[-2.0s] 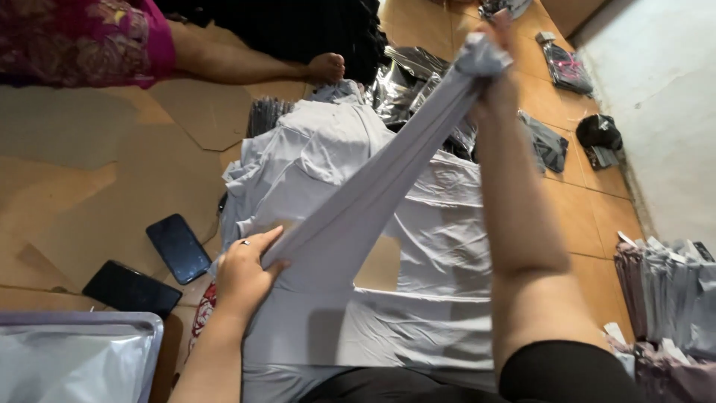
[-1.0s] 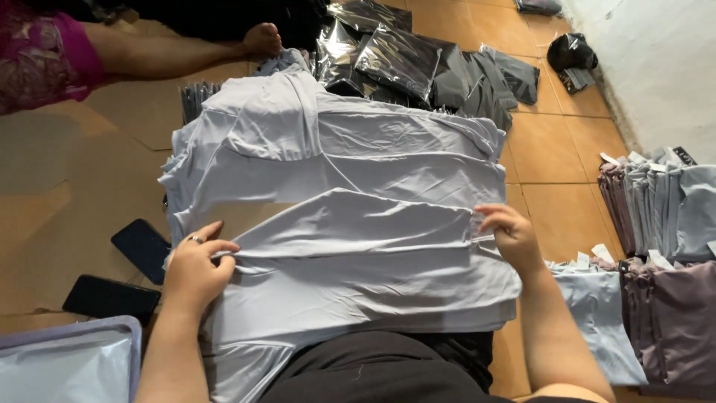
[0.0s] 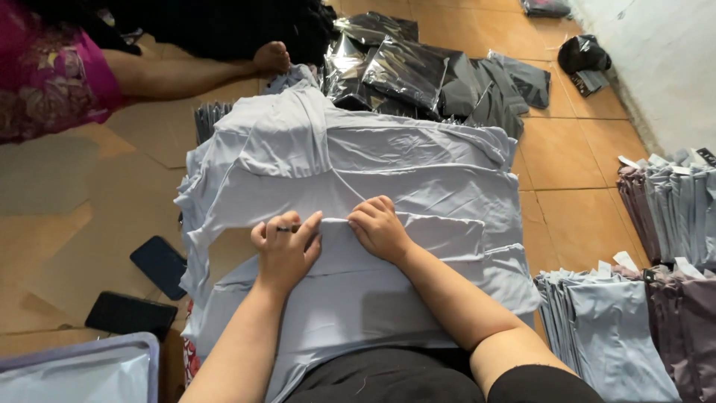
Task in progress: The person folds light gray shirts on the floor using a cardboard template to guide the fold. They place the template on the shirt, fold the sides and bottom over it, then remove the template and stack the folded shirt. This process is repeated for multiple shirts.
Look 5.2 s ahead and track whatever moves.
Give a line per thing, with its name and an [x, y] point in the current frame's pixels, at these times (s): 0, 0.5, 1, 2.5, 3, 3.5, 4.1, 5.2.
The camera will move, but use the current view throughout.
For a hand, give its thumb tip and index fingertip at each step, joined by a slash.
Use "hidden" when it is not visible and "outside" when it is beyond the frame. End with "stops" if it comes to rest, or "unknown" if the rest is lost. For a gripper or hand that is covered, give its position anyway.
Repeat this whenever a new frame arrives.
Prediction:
light gray long-sleeved shirt: [358, 274] [355, 278] [367, 272] [340, 269] [343, 271] [328, 279] [290, 265] [365, 270]
left hand: [318, 238]/[318, 217] [229, 172]/[230, 171] [270, 150]/[239, 155] [237, 296]/[226, 313] [237, 292]/[221, 317] [244, 288]/[230, 311] [249, 286]/[243, 298] [286, 261]/[280, 245]
right hand: [348, 221]/[348, 221] [348, 224]/[344, 215] [350, 224]/[345, 216] [558, 255]/[551, 249] [498, 234]/[506, 215] [386, 193]/[379, 187] [325, 121]/[316, 127] [503, 250]/[503, 249]

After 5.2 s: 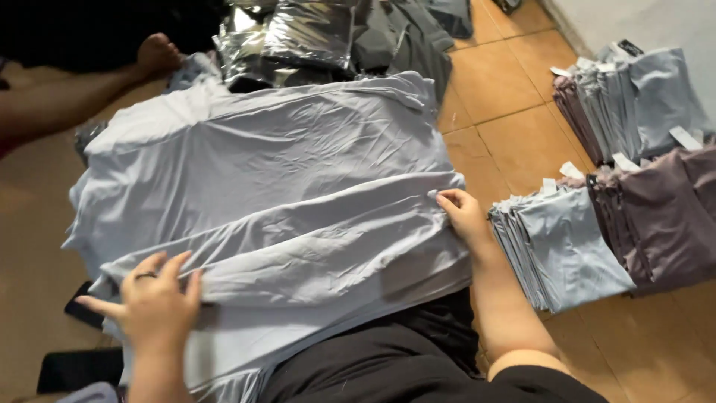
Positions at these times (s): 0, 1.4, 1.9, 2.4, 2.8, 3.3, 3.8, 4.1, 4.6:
light gray long-sleeved shirt: [296, 257] [306, 241] [305, 247] [304, 247] [291, 256] [284, 253] [275, 257] [262, 278] [223, 299]
left hand: [205, 273]/[195, 259] [317, 293]/[306, 235] [317, 292]/[306, 235] [318, 293]/[309, 239] [318, 294]/[308, 240] [321, 297]/[310, 241] [363, 275]/[366, 233] [397, 235]/[391, 222] [170, 306]/[181, 286]
right hand: [436, 197]/[437, 196] [469, 170]/[469, 165] [461, 192]/[459, 186] [468, 193]/[461, 179] [441, 197]/[429, 181] [435, 203]/[433, 178] [423, 223]/[421, 197] [386, 269]/[376, 232] [339, 291]/[322, 281]

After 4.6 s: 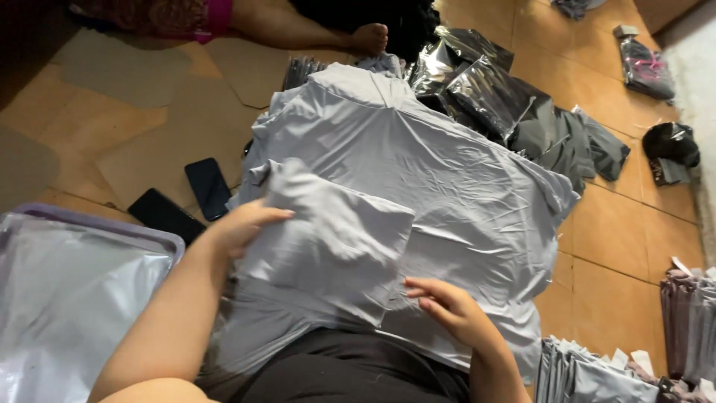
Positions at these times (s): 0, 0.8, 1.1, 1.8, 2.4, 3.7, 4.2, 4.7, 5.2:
light gray long-sleeved shirt: [327, 241] [312, 241] [390, 233] [401, 225] [392, 227] [497, 256] outside [606, 357] [606, 357]
left hand: [295, 217]/[303, 209] [259, 208]/[250, 196] [324, 199]/[321, 169] [396, 216]/[402, 183] [377, 197]/[376, 168] unknown
right hand: [421, 302]/[407, 284] [370, 250]/[374, 233] [439, 243]/[441, 235] [432, 208]/[450, 185] [414, 275]/[443, 245] [523, 314]/[522, 310] outside [599, 397]/outside [462, 195]/[474, 171]

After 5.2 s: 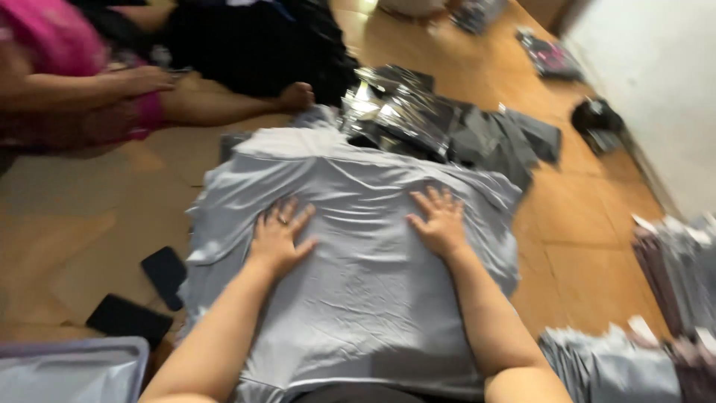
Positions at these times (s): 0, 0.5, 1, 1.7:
light gray long-sleeved shirt: [358, 269] [358, 250] [360, 250] [372, 245]
left hand: [316, 243]/[314, 212] [256, 153]/[235, 147] [249, 123]/[242, 128] [250, 129]/[250, 127]
right hand: [409, 217]/[414, 192] [453, 169]/[456, 173] [471, 151]/[475, 159] [482, 161]/[484, 165]

